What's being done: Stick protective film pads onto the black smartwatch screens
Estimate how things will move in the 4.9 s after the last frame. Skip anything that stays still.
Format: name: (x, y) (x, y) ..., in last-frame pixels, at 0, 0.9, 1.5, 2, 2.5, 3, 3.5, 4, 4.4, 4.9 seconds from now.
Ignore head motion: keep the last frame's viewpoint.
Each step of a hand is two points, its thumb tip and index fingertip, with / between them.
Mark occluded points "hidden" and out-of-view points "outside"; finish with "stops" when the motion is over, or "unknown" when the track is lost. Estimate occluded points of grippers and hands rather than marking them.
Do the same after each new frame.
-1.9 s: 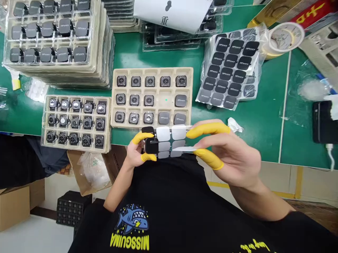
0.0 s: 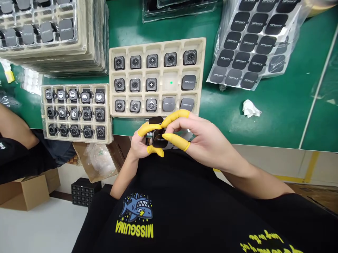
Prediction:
black smartwatch body: (160, 138) (158, 137) (157, 141) (169, 100) (170, 80) stops
black smartwatch body: (190, 58) (190, 58) (190, 58) (190, 58) (186, 56) (189, 56) (168, 133) (169, 136) (165, 144) (164, 140)
clear backing sheet with white patches: (173, 136) (172, 132) (171, 155) (157, 140) (147, 135) (150, 138) (161, 128) (163, 144) (163, 147) (170, 139)
black protective film pad: (161, 137) (158, 137) (157, 141) (169, 100) (170, 80) stops
black protective film pad: (156, 121) (154, 120) (145, 124) (139, 127) (132, 128) (137, 125) (153, 124) (155, 126) (156, 128) (155, 123)
left hand: (160, 161)/(159, 128) (161, 157)/(157, 126) (158, 157)/(156, 131) (140, 144)/(140, 126) (130, 137)/(131, 128) (139, 134)/(142, 131) (164, 145)/(161, 126) (167, 150)/(162, 127) (167, 156)/(165, 131) (168, 152)/(161, 130)
right hand: (166, 134)/(169, 140) (161, 140)/(163, 126) (158, 130)/(161, 137) (166, 97)/(169, 99) (184, 58)/(185, 52) (188, 58)/(193, 47) (164, 135)/(162, 130) (167, 133)/(165, 128) (163, 139)/(167, 141) (239, 100)/(245, 103)

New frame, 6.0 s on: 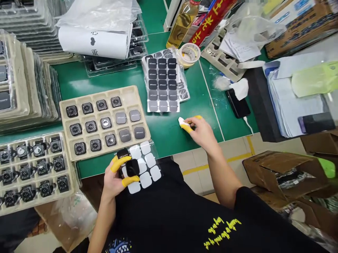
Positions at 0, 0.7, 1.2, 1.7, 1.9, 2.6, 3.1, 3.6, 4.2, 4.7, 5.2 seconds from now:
black smartwatch body: (133, 168) (128, 180) (123, 179) (121, 176) (118, 176) (112, 179) (113, 185) (118, 184) (124, 176) (109, 180) (111, 182)
clear backing sheet with white patches: (140, 166) (140, 167) (137, 168) (135, 164) (134, 169) (131, 168) (130, 171) (133, 169) (137, 165) (127, 165) (128, 166)
crumpled white wiping cloth: (183, 123) (128, 183) (122, 183) (118, 180) (123, 166) (130, 166) (119, 172) (111, 182) (123, 184) (132, 173) (114, 184)
black protective film pad: (123, 153) (126, 162) (122, 161) (119, 158) (114, 157) (108, 159) (111, 161) (118, 160) (121, 157) (105, 158) (109, 160)
left hand: (137, 180)/(128, 158) (138, 197)/(133, 166) (134, 193)/(130, 165) (132, 190)/(126, 163) (131, 189)/(121, 161) (123, 194)/(114, 165) (125, 202)/(118, 166) (130, 197)/(125, 167) (133, 190)/(127, 162) (121, 196)/(112, 165) (124, 198)/(118, 164)
right hand: (183, 125)/(183, 124) (140, 185)/(129, 184) (135, 184)/(125, 184) (132, 181)/(123, 182) (138, 171)/(123, 175) (146, 170)/(127, 171) (138, 176)/(118, 178) (132, 181)/(117, 182) (141, 181)/(127, 182) (151, 168)/(133, 174) (135, 180)/(120, 182)

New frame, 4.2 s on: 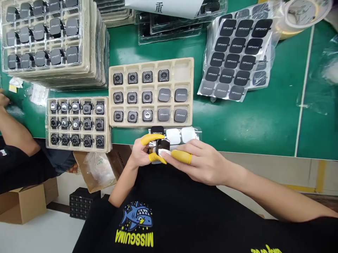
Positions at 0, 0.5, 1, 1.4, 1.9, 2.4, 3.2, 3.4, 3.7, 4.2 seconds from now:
black smartwatch body: (163, 146) (150, 144) (152, 146) (152, 146) (151, 146) (150, 148) (160, 151) (157, 146) (153, 147) (167, 159)
clear backing sheet with white patches: (174, 142) (163, 139) (164, 140) (163, 140) (165, 142) (164, 145) (172, 144) (168, 146) (166, 145) (181, 156)
crumpled white wiping cloth: (164, 153) (180, 143) (157, 148) (152, 141) (159, 154) (177, 140) (161, 146) (164, 136) (236, 112) (237, 120)
black protective film pad: (157, 130) (143, 126) (146, 129) (147, 129) (145, 129) (144, 130) (158, 132) (151, 130) (149, 130) (165, 139)
left hand: (165, 163)/(162, 137) (153, 163)/(148, 135) (155, 167)/(153, 136) (156, 164)/(152, 136) (154, 166)/(150, 136) (155, 168)/(149, 137) (164, 169)/(163, 140) (159, 165)/(155, 136) (155, 165)/(153, 137) (167, 176)/(169, 150)
right hand: (177, 157)/(162, 153) (193, 148)/(173, 147) (171, 154)/(156, 151) (164, 148)/(149, 144) (172, 163)/(157, 162) (190, 146)/(173, 146) (169, 155)/(157, 151) (172, 146)/(158, 142) (233, 109)/(235, 116) (172, 141)/(168, 137)

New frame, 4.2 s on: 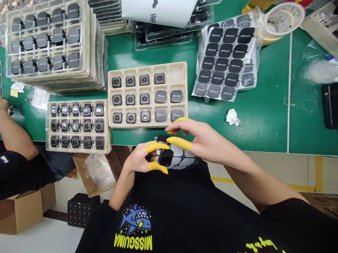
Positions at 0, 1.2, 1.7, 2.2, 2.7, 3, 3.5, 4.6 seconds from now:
black smartwatch body: (166, 157) (159, 156) (159, 150) stops
clear backing sheet with white patches: (178, 154) (174, 154) (172, 144) (170, 146) stops
black protective film pad: (163, 138) (165, 143) (159, 152) stops
left hand: (166, 174)/(168, 149) (157, 177)/(159, 145) (161, 168)/(158, 138) (157, 170)/(157, 140) (158, 171)/(158, 141) stops
right hand: (170, 139)/(166, 135) (172, 147)/(172, 150) (162, 152)/(170, 154) (159, 148)/(167, 152) (156, 149)/(166, 153) (156, 149)/(168, 152) (155, 150)/(168, 152) (159, 148)/(164, 153)

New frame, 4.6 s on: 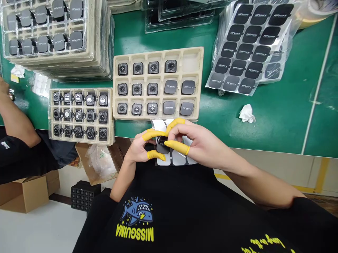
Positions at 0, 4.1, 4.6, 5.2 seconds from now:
black smartwatch body: (163, 145) (189, 62) stops
black smartwatch body: (171, 66) (157, 145) (158, 141) (162, 134)
clear backing sheet with white patches: (177, 142) (157, 135) (163, 135) (168, 133)
black protective film pad: (163, 145) (189, 62) stops
left hand: (162, 164)/(164, 136) (168, 159)/(159, 133) (165, 150)/(160, 132) (162, 142)/(155, 128)
right hand: (167, 142)/(172, 147) (161, 141)/(157, 138) (168, 141)/(163, 143) outside

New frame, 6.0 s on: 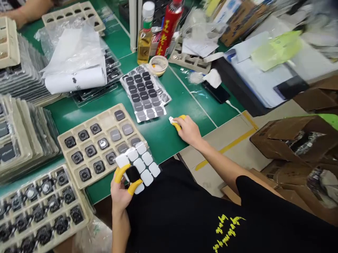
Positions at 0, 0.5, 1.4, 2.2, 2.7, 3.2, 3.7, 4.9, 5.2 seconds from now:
black smartwatch body: (133, 174) (134, 180) (129, 182) (124, 187) (123, 188) (124, 189) stops
clear backing sheet with white patches: (139, 166) (139, 171) (137, 175) (133, 179) (133, 179) (132, 177) (136, 180) stops
crumpled white wiping cloth: (172, 120) (137, 185) (137, 177) (130, 177) (136, 183) (128, 176) (130, 192) (133, 192) (124, 179)
left hand: (140, 179)/(128, 165) (141, 192)/(132, 172) (138, 196)/(128, 173) (131, 202)/(122, 177) (130, 208)/(121, 179) (134, 205)/(122, 178) (133, 207)/(125, 179) (131, 209)/(122, 181) (134, 207)/(123, 180)
right hand: (176, 123)/(172, 122) (143, 187)/(126, 196) (140, 184)/(130, 186) (135, 186)/(126, 189) (140, 191)/(131, 195) (134, 186)/(124, 187) (133, 199)/(123, 201) (138, 199)/(126, 202) (131, 188)/(122, 190)

